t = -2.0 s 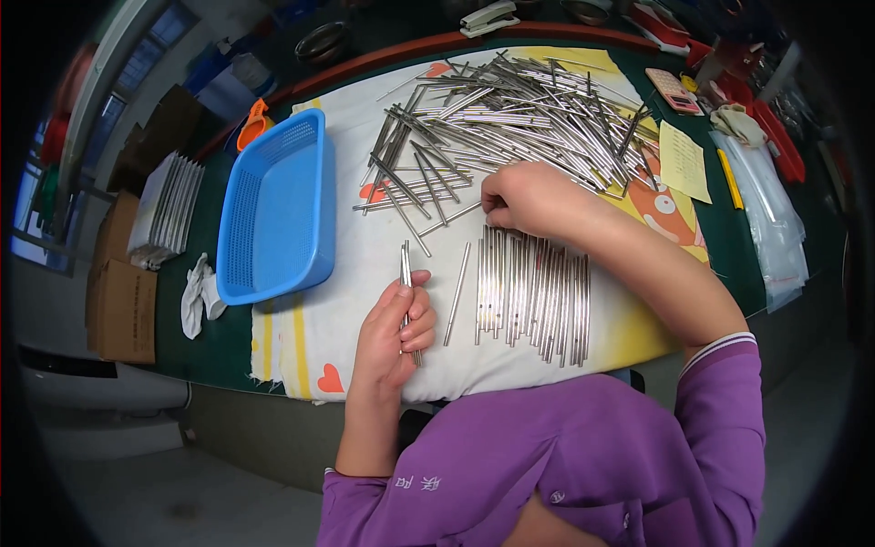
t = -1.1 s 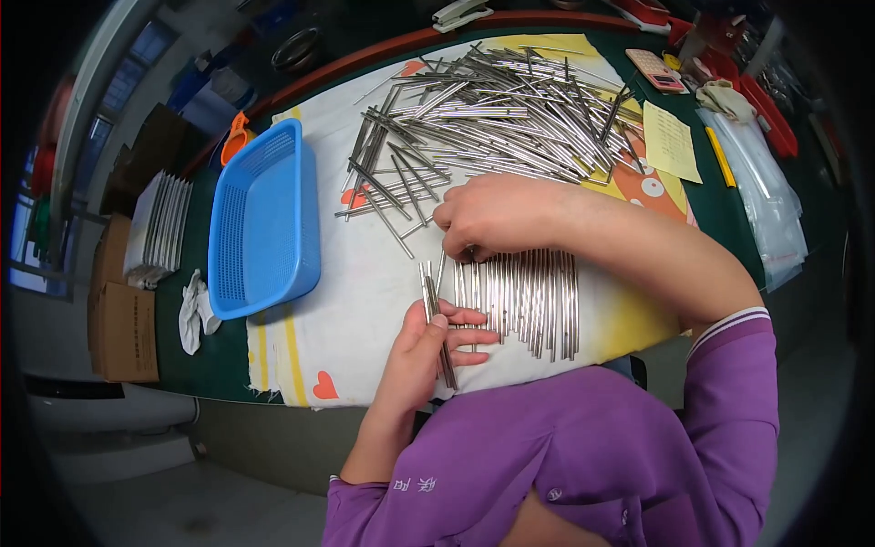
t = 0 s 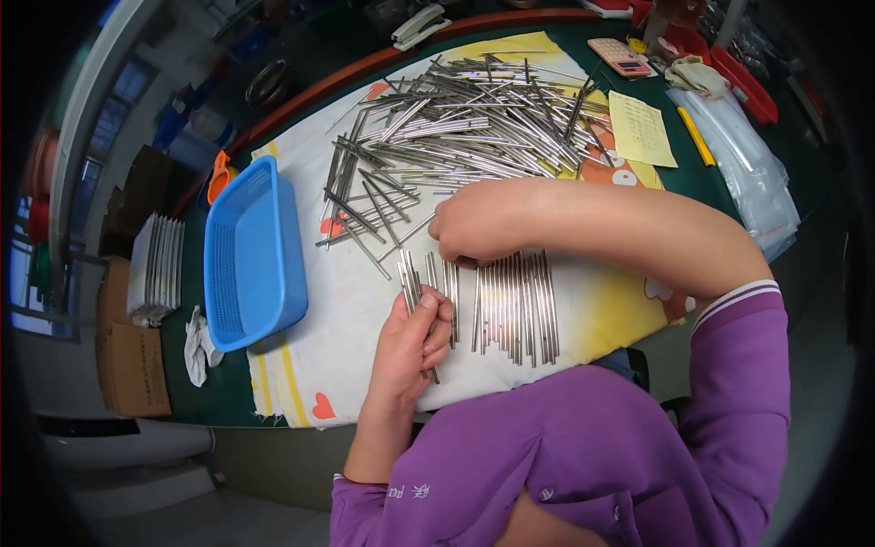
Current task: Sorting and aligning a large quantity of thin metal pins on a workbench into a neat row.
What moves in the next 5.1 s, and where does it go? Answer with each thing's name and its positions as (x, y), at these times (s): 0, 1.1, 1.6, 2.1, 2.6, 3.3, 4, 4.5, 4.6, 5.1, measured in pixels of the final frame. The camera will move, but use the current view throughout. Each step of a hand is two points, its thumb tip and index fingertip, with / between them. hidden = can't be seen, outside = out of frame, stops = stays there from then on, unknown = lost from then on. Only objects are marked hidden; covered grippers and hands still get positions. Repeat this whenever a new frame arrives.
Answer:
bundle of metal pins: (417, 312) (404, 320) (418, 316) (419, 320) (416, 321) (421, 326) (423, 330) (441, 332) (443, 336) (447, 339)
left hand: (426, 293)/(438, 301) (395, 296)/(412, 294) (408, 299)/(427, 297) (406, 295)/(424, 298) (407, 299)/(424, 298) (412, 299)/(431, 295) (413, 300)/(437, 298) (432, 315)/(456, 299) (435, 323)/(458, 300) (449, 338)/(464, 323)
right hand: (479, 262)/(472, 262) (482, 250)/(475, 246) (444, 260)/(430, 251) (494, 253)/(480, 245) (499, 264)/(488, 257) (517, 264)/(505, 262) (509, 259)/(504, 252) (522, 268)/(509, 269) (522, 268)/(506, 268) (514, 266)/(501, 255)

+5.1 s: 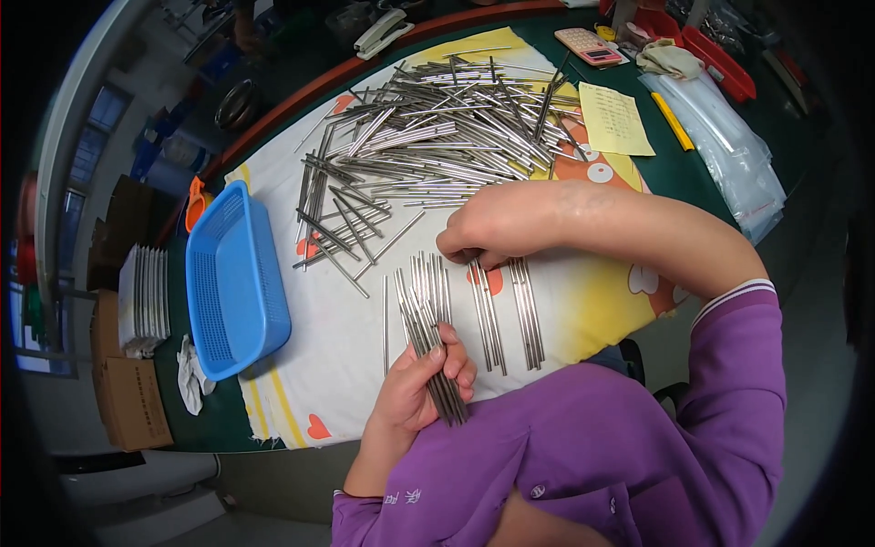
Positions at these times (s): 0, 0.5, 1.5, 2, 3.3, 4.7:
bundle of metal pins: (431, 351) (434, 356) (442, 347) (438, 353) (442, 349) (606, 240)
row of aligned metal pins: (483, 309) (483, 309) (483, 309) (483, 309) (483, 309) (431, 322)
left hand: (433, 350)/(447, 334) (438, 350)/(456, 331) (443, 344)/(462, 326) (448, 343)/(456, 331) (448, 344)/(460, 329) (443, 327)/(420, 291)
right hand: (494, 271)/(480, 261) (491, 272)/(482, 268) (509, 273)/(493, 269) (500, 274)/(497, 268) (499, 283)/(499, 276) (563, 266)/(567, 238)

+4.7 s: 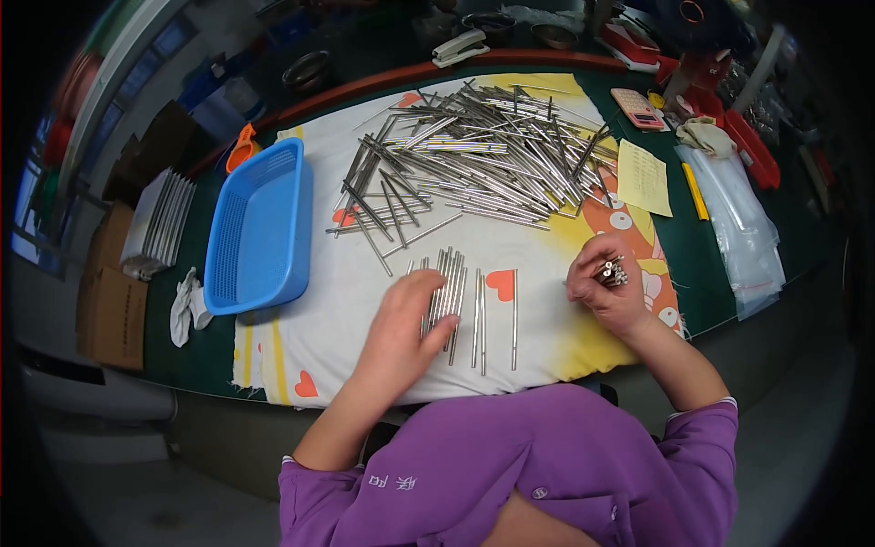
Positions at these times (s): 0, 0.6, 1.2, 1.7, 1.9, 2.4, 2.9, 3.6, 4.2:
bundle of metal pins: (611, 272) (542, 309) (519, 308) hidden hidden hidden hidden hidden hidden
row of aligned metal pins: (448, 306) (460, 308) (449, 310) (468, 304) (469, 308) (456, 322) (454, 322) (444, 321) (444, 321)
left hand: (451, 320)/(439, 282) (473, 379)/(465, 326) (440, 377)/(417, 310) (450, 377)/(430, 318) (455, 380)/(428, 313) (442, 376)/(406, 315) (462, 378)/(451, 311) (387, 265)/(390, 223) (416, 192)/(417, 168)
right hand: (570, 287)/(579, 264) (552, 359)/(531, 333) (525, 362)/(475, 308) (491, 208)/(451, 207) (487, 218)/(441, 233) (405, 225)/(373, 265) (502, 351)/(463, 288) (477, 209)/(472, 200) (478, 199)/(478, 194)

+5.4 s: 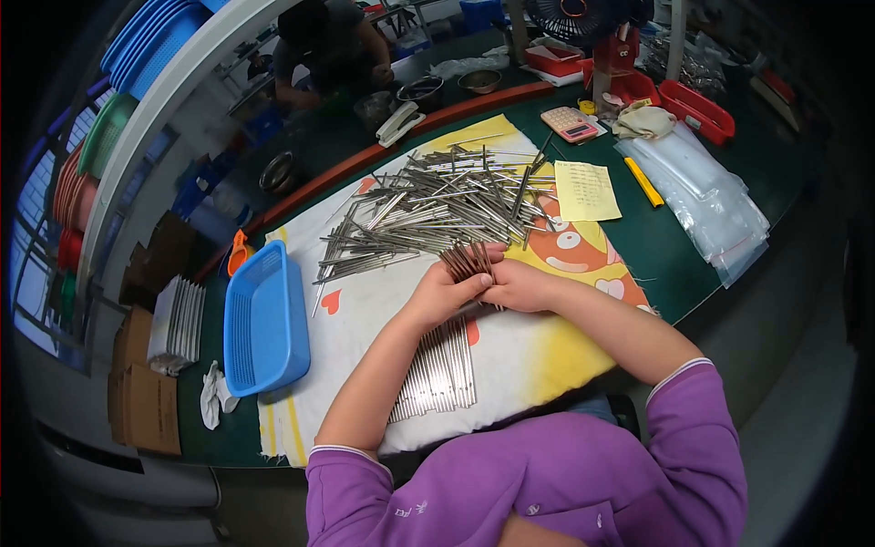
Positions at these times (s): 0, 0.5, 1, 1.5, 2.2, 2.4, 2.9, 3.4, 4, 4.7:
bundle of metal pins: (470, 271) (476, 277) (477, 279) (480, 279) (458, 276) (455, 274) (458, 276) (448, 275) (423, 263) (442, 270)
small bunch of metal pins: hidden hidden hidden hidden (497, 262) (507, 286) (514, 302) (499, 277) (495, 343) hidden
left hand: (488, 278)/(500, 254) (488, 269)/(502, 265) (496, 280)/(503, 260) (490, 282)/(505, 264) (473, 262)/(487, 247) (462, 260)/(480, 246) (465, 256)/(486, 245) (454, 247)/(483, 246) (426, 232)/(455, 226) (447, 239)/(481, 231)
right hand: (474, 301)/(459, 283) (493, 266)/(485, 244) (491, 268)/(485, 248) (489, 268)/(480, 249) (491, 253)/(483, 244) (503, 297)/(485, 295) (495, 300)/(478, 298) (496, 285)/(486, 272) (514, 367)/(498, 365) (483, 309)/(469, 308)

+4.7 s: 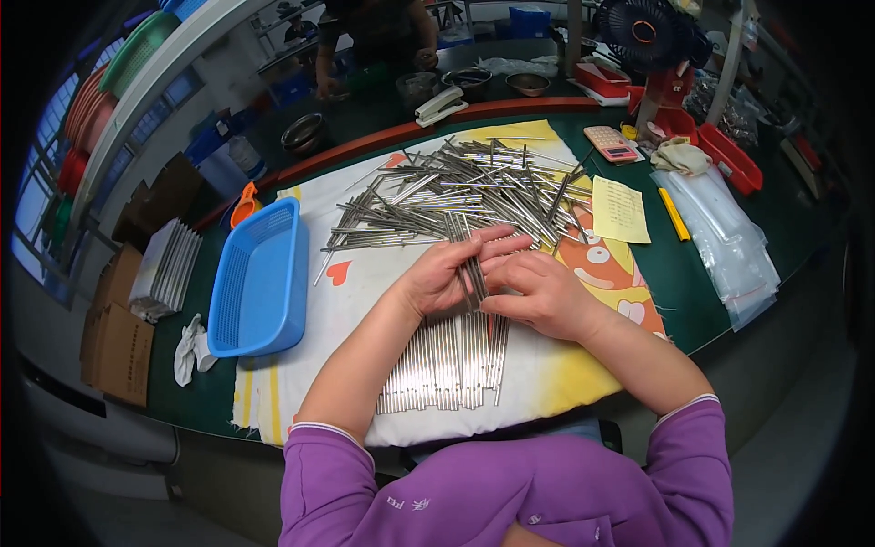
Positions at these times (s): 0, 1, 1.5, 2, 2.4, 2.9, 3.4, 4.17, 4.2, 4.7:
row of aligned metal pins: (442, 362) (442, 362) (442, 362) (442, 362) (442, 356) (448, 367) (438, 365) (389, 365) (386, 366) (382, 366)
bundle of metal pins: (468, 260) (466, 265) (478, 276) (504, 299) hidden hidden hidden hidden hidden hidden
small bunch of metal pins: hidden (531, 271) (548, 244) (533, 273) (522, 344) (527, 345) hidden hidden hidden hidden
left hand: (480, 228)/(512, 228) (474, 224)/(506, 212) (499, 238)/(479, 195) (530, 326)/(538, 260) (505, 397)/(501, 322) (532, 393)/(519, 330) (491, 397)/(464, 343) (414, 417)/(384, 355) (425, 423)/(406, 358) (461, 402)/(453, 341)
right hand: (504, 309)/(491, 304) (517, 274)/(509, 266) (535, 253)/(534, 235) (529, 293)/(516, 278) (543, 384)/(525, 374) (546, 371)/(530, 348) (482, 344)/(454, 305) (366, 307)/(348, 291) (367, 272)/(352, 273) (402, 287)/(397, 274)

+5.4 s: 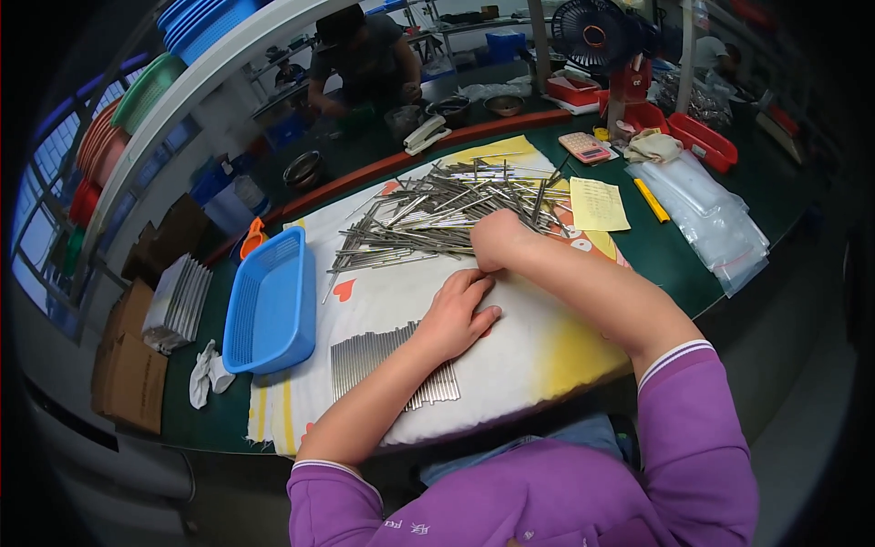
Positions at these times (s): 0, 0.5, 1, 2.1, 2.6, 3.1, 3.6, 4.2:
bundle of metal pins: hidden hidden (427, 255) (422, 269) (425, 263) (432, 266) (423, 263) (446, 266)
left hand: (494, 310)/(490, 279) (486, 291)/(486, 274) (451, 252)/(441, 228) (427, 245)/(438, 251) (431, 244)/(442, 247) (430, 245)/(443, 236) (429, 247)/(430, 236) (462, 271)/(465, 254)
right hand: (493, 259)/(490, 252) (515, 245)/(521, 243) (441, 286)/(431, 263) (473, 260)/(469, 245) (497, 217)/(510, 216) (457, 256)/(459, 264) (449, 283)/(444, 256) (462, 263)/(453, 247)

